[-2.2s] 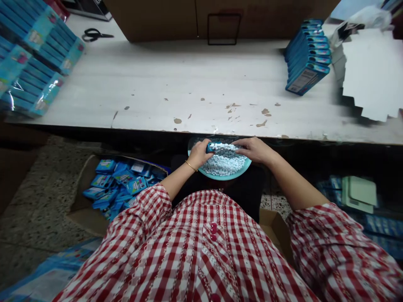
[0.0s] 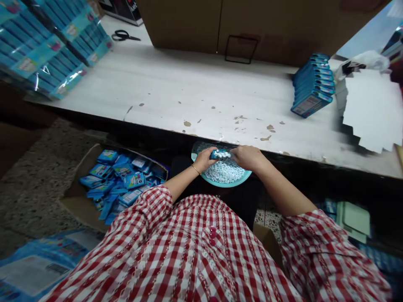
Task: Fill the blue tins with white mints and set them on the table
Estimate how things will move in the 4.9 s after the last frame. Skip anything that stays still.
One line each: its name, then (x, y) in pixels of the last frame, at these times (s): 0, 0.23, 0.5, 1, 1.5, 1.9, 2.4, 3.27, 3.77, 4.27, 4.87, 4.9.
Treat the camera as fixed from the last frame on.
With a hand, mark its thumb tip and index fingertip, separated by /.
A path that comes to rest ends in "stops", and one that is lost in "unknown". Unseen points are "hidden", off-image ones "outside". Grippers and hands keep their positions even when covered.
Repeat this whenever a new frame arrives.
blue mint tin: (218, 155) (213, 152) (207, 150) (205, 149) (216, 155) (215, 154) (214, 152) (215, 155) (211, 154) (210, 151) (214, 154) (215, 155)
narrow metal scoop: (228, 154) (229, 152) (236, 166) (225, 160) (228, 156) (230, 154) (225, 161) (228, 156) (234, 156) (231, 157) (228, 159) (227, 158)
left hand: (218, 160)/(218, 151) (215, 158)/(214, 149) (209, 156)/(206, 148) (205, 155)/(202, 147) (216, 161)/(216, 152) (215, 160)/(215, 151) (213, 155)/(210, 150) (216, 160)/(216, 152) (213, 161)/(212, 152) (211, 157)/(208, 150) (214, 160)/(214, 151) (215, 161)/(215, 152)
right hand: (231, 157)/(230, 156) (239, 157)/(236, 153) (241, 168)/(238, 164) (230, 167)/(228, 161) (235, 162)/(231, 155) (238, 159)/(237, 154) (225, 166)/(224, 162) (235, 161)/(231, 154) (242, 161)/(240, 156) unknown

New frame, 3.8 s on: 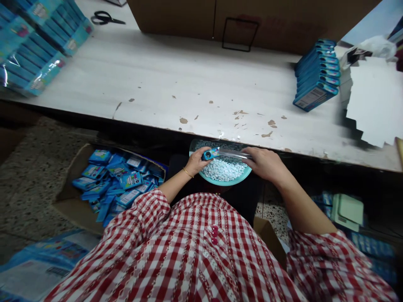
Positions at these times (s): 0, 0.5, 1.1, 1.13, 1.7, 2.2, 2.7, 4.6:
blue mint tin: (210, 154) (208, 150) (212, 152) (213, 153) (211, 153) (217, 158) (302, 115) (312, 103)
narrow metal scoop: (234, 154) (231, 156) (228, 158) (227, 157) (243, 154) (218, 151) (329, 96) hidden
left hand: (212, 159)/(211, 150) (210, 156)/(206, 148) (214, 159)/(213, 149) (214, 159)/(214, 150) (205, 160)/(211, 150) (226, 165)/(223, 150) (212, 152)/(207, 137) (159, 167)/(164, 161)

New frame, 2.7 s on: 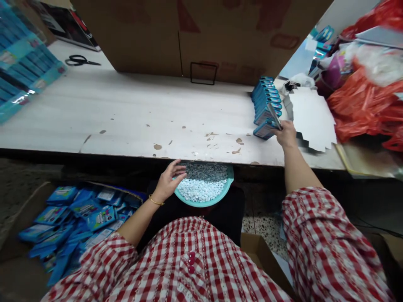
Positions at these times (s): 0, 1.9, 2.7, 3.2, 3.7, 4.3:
blue mint tin: (266, 129) (269, 120) stops
blue mint tin: hidden (141, 199) (151, 220) (174, 178) (185, 174) (190, 175)
narrow metal scoop: (275, 117) hidden (217, 181) (202, 177) (202, 174) (215, 175)
left hand: (185, 174)/(180, 160) (132, 197)/(138, 190) (152, 225)/(157, 209) (173, 183)/(170, 174) (189, 179)/(188, 170) (188, 180)/(186, 171)

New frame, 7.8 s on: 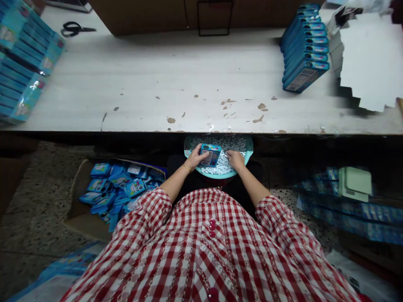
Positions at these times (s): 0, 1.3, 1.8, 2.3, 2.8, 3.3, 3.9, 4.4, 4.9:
blue mint tin: (210, 154) (202, 147) (202, 148) (202, 147) (203, 147) (205, 148) (200, 146) (209, 148) (202, 149)
narrow metal scoop: (225, 154) (238, 149) (224, 152) (224, 143) (223, 143) (220, 151) (227, 146) (220, 145) (232, 155)
left hand: (209, 153)/(207, 149) (202, 152)/(198, 143) (200, 147)/(197, 142) (207, 152)/(204, 143) (206, 153)/(203, 144) (204, 149)/(201, 144) (200, 152)/(195, 144) (208, 155)/(206, 145) (202, 154)/(198, 145)
right hand: (226, 155)/(223, 153) (255, 151)/(248, 150) (227, 153)/(223, 152) (239, 144)/(230, 145) (240, 142)/(233, 142) (227, 155)/(221, 152) (239, 149)/(231, 147) (229, 145)/(226, 146) (241, 157)/(234, 155)

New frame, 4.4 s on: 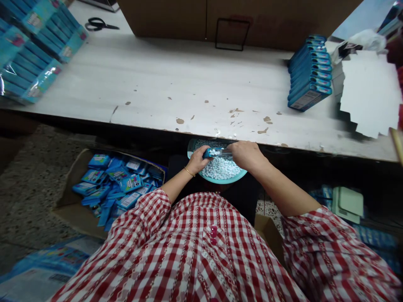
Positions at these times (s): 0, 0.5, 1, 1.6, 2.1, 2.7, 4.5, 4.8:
blue mint tin: (213, 153) (206, 152) (201, 148) (211, 153) (204, 150) (242, 144) hidden hidden
blue mint tin: hidden hidden hidden hidden hidden hidden (150, 173) (138, 171)
narrow metal scoop: (225, 150) (234, 161) (226, 156) (225, 152) (237, 154) (238, 134) (233, 155) (227, 157)
left hand: (211, 158)/(211, 149) (206, 157)/(202, 148) (200, 154)/(195, 145) (209, 159)/(209, 150) (200, 156)/(202, 147) (231, 156)/(224, 133) (154, 168)/(152, 168) (140, 175)/(135, 168)
right hand: (235, 151)/(230, 152) (242, 165)/(236, 162) (236, 159)/(231, 156) (237, 153)/(230, 152) (247, 158)/(246, 157) (254, 146)/(247, 134) (234, 165)/(238, 161) (231, 167)/(233, 163)

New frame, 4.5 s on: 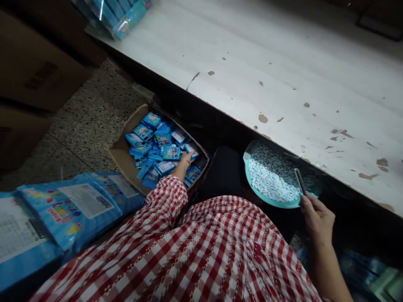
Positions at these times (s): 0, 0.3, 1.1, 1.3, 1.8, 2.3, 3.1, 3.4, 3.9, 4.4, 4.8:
blue mint tin: (191, 152) (192, 152) (269, 169) (276, 171) (273, 163) (273, 166) (269, 161) (271, 162) (273, 165) (274, 167) (265, 158)
narrow metal scoop: (300, 182) (291, 181) (275, 176) (276, 176) (304, 178) (309, 181) (280, 175) (304, 178) (308, 179) (276, 175) (294, 179)
left hand: (197, 149)/(194, 147) (194, 157)/(189, 147) (273, 169)/(263, 160) (277, 172)/(269, 161) (270, 170)/(273, 158) (270, 172)/(276, 162) (265, 167)/(262, 151) (267, 168)/(270, 157) (270, 171)/(277, 161) (272, 170)/(267, 155) (261, 165)/(259, 150)
right hand: (300, 196)/(301, 190) (294, 195)/(292, 188) (275, 180)/(272, 174) (277, 180)/(275, 174) (317, 195)/(311, 182) (328, 194)/(320, 185) (287, 185)/(285, 177) (319, 194)/(311, 183) (327, 193)/(319, 184) (276, 180)/(273, 174) (302, 191)/(298, 182)

